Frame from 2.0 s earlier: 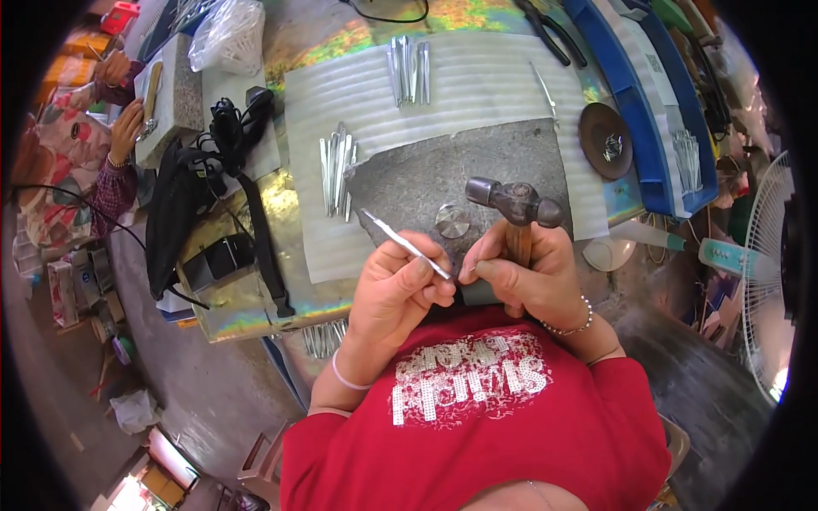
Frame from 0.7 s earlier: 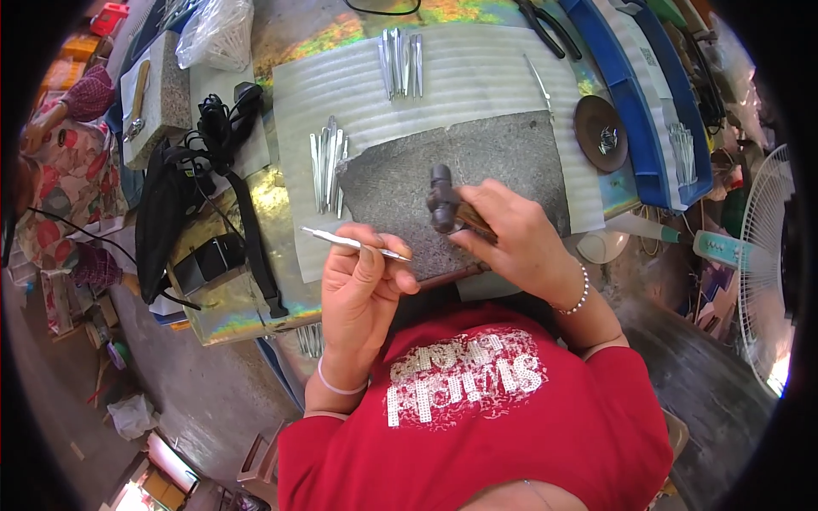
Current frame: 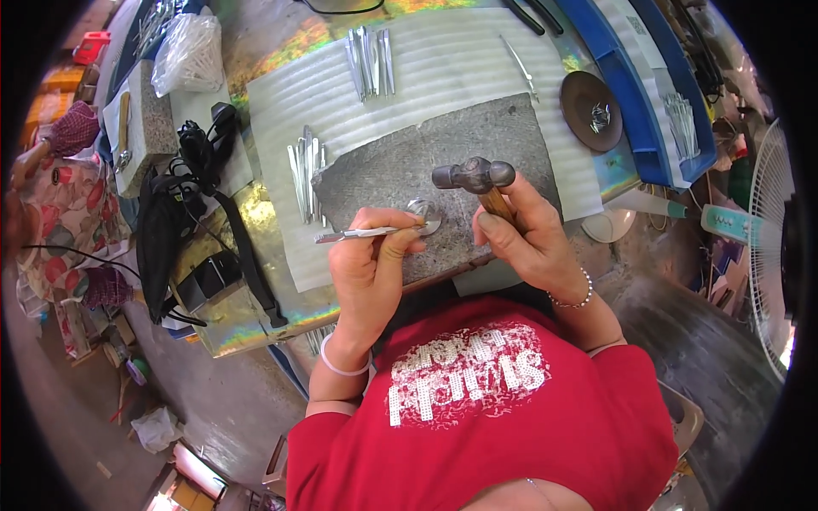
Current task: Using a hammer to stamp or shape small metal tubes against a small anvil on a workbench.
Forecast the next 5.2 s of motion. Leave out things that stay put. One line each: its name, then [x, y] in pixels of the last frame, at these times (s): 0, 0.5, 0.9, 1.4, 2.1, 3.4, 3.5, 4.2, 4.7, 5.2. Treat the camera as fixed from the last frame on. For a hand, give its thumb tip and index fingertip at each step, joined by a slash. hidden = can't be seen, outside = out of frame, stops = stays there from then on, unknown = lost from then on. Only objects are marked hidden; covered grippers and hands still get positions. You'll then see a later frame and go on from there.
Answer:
ball-peen hammer with wooden handle: [495, 204] [499, 203] [500, 203] [501, 206] [439, 298] [509, 309] [583, 322] [451, 337] [549, 321] [483, 182]
silver metal tube with tip: [368, 233] [369, 234] [362, 228] [377, 242] hidden [453, 240] [447, 238] [448, 239] [412, 224] [341, 213]
left hand: [409, 229]/[410, 222] [408, 227]/[410, 222] [405, 225]/[410, 223] [413, 230]/[415, 226] [436, 253]/[439, 225] [426, 239]/[433, 232] [423, 239]/[429, 231] [426, 245]/[430, 237] [444, 241]/[438, 230] [361, 217]/[382, 219]
right hand: [484, 220]/[475, 182] [481, 223]/[475, 186] [479, 224]/[477, 187] [478, 225]/[477, 189] [450, 299]/[431, 271] [550, 328]/[540, 278] [570, 358]/[566, 304] [537, 324]/[508, 265] [587, 294]/[582, 223] [522, 208]/[502, 161]

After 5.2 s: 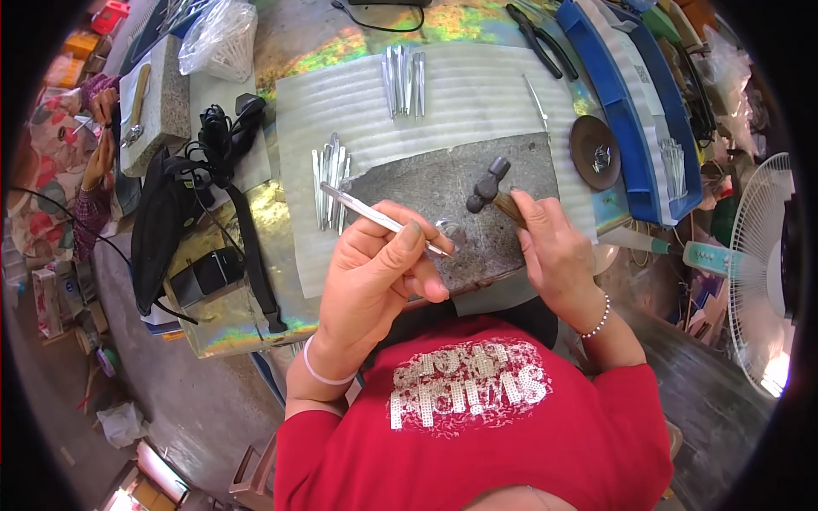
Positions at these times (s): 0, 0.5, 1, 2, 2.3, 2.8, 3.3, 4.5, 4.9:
silver metal tube with tip: [383, 221] [409, 203] [415, 196] [482, 246] [481, 260] [488, 269] [474, 296] [397, 261] [396, 230]
slim pointed metal tool: [537, 102] [537, 102] [537, 102] [506, 272] [494, 260] [498, 270] [487, 275] [542, 113] [538, 102]
left hand: [404, 226]/[422, 231] [439, 224]/[430, 199] [451, 226]/[430, 190] [472, 270]/[475, 248] [470, 282]/[470, 264] [475, 287]/[472, 273] [486, 275]/[472, 271] [414, 264]/[410, 259] [437, 243]/[437, 233]
right hand: [530, 235]/[519, 192] [556, 193]/[553, 165] [568, 105]/[562, 90] [508, 259]/[509, 246] [491, 269]/[495, 252] [484, 281]/[491, 263] [487, 230]/[496, 243] [531, 75]/[536, 72] [525, 241]/[525, 203]

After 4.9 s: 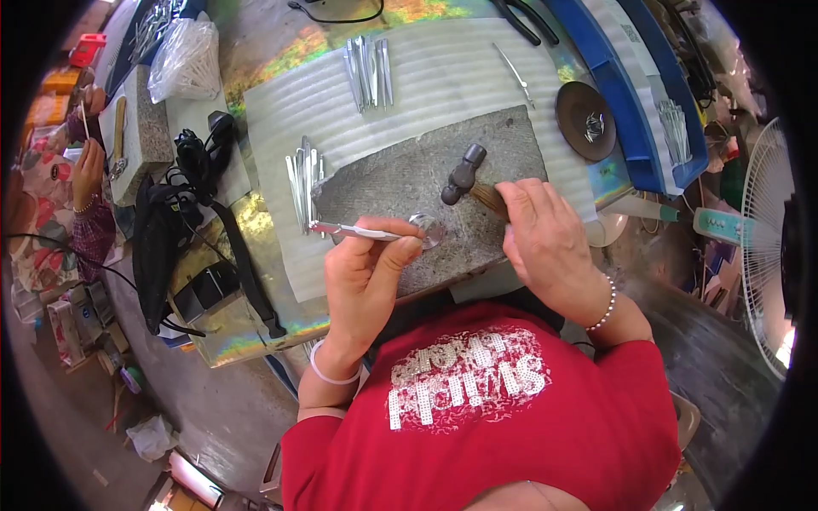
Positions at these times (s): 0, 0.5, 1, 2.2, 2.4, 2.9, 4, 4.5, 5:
ball-peen hammer with wooden handle: [489, 199] [508, 215] [518, 226] [506, 306] [501, 307] [673, 468] [481, 196] stops
silver metal tube with tip: [368, 233] [375, 242] [391, 254] [445, 256] [441, 254] [446, 257] [408, 262] [446, 310] [450, 321]
left hand: [412, 240]/[411, 230] [410, 242]/[412, 238] [415, 244]/[416, 238] [429, 253]/[439, 243] [428, 251]/[438, 244] [432, 250]/[439, 244] [423, 254]/[429, 251] [441, 324]/[438, 304] [449, 328]/[450, 312]
right hand: [512, 226]/[506, 186] [517, 238]/[514, 204] [519, 259]/[510, 217] [537, 324]/[523, 272] [537, 326]/[522, 275] [562, 391]/[575, 352] [453, 272]/[452, 245] [449, 284]/[446, 278] [439, 287]/[431, 283]

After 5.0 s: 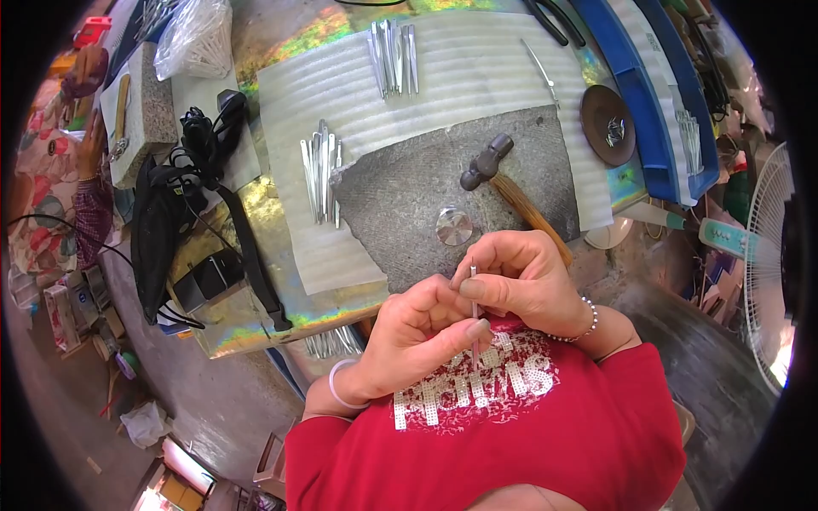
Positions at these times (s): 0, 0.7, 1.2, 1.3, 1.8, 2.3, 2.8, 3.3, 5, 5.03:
silver metal tube with tip: [476, 319] [479, 310] [478, 314] [479, 315] [477, 310] [472, 310] [469, 271] [336, 143] [368, 67] [368, 67]
left hand: [471, 326]/[473, 310] [478, 317]/[478, 305] [479, 321]/[485, 297] [479, 322]/[484, 297] [479, 316]/[487, 294] [466, 301]/[477, 288] [442, 303]/[441, 253] [350, 99]/[361, 110] [378, 108]/[361, 69] [377, 108]/[361, 70]
right hand: [469, 284]/[459, 279] [467, 282]/[462, 278] [463, 283]/[459, 283] [464, 285]/[458, 285] [461, 280]/[461, 278] [461, 278]/[458, 268] [485, 245]/[484, 241] [532, 216]/[533, 201] [523, 223]/[526, 207] [523, 223]/[526, 207]

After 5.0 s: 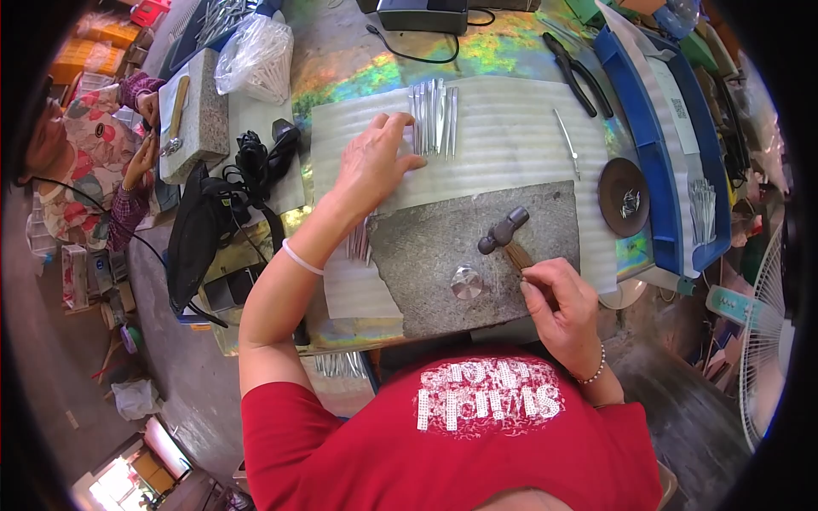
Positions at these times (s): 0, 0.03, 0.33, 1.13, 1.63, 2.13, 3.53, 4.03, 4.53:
ball-peen hammer with wooden handle: [518, 257] [518, 257] [518, 257] [518, 257] [518, 257] [520, 261] [626, 199] [637, 196] [576, 277]
silver metal tube with tip: hidden hidden hidden hidden hidden hidden [375, 301] [397, 279] [398, 292]
left hand: [419, 161]/[408, 122] [418, 161]/[408, 122] [351, 188]/[343, 163] [342, 224]/[341, 203] [418, 157]/[399, 146] [332, 192]/[326, 183] [389, 300]/[388, 289] [416, 286]/[421, 276] [424, 315]/[429, 296]
right hand: [529, 286]/[534, 274] [529, 286]/[533, 274] [539, 283]/[548, 261] [533, 290]/[535, 251] [527, 278]/[530, 241] [535, 286]/[535, 245] [623, 213]/[627, 211] [634, 208]/[639, 205] [544, 305]/[540, 299]

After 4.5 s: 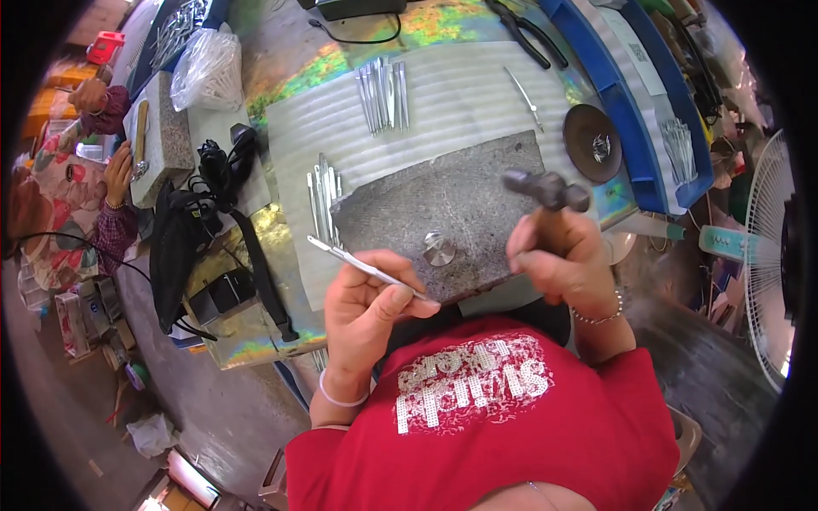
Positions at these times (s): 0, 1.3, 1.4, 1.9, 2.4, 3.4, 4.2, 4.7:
ball-peen hammer with wooden handle: [551, 222] [503, 250] [488, 245] [494, 230] [491, 241] [491, 241] [489, 240] [514, 255]
silver metal tube with tip: [368, 268] [385, 276] [364, 270] [382, 259] [389, 262] [390, 261] [393, 265] [448, 290]
left hand: [398, 288]/[400, 267] [398, 284]/[406, 275] [382, 277]/[387, 269] [422, 261]/[426, 257] [426, 258]/[430, 254] [428, 260]/[429, 254] [429, 258]/[430, 253] [429, 273]/[449, 257]
right hand: [524, 260]/[519, 254] [471, 285]/[474, 250] [470, 272]/[474, 233] [488, 252]/[484, 223] [486, 262]/[479, 221] [485, 261]/[477, 220] [485, 261]/[477, 217] [504, 285]/[488, 227]

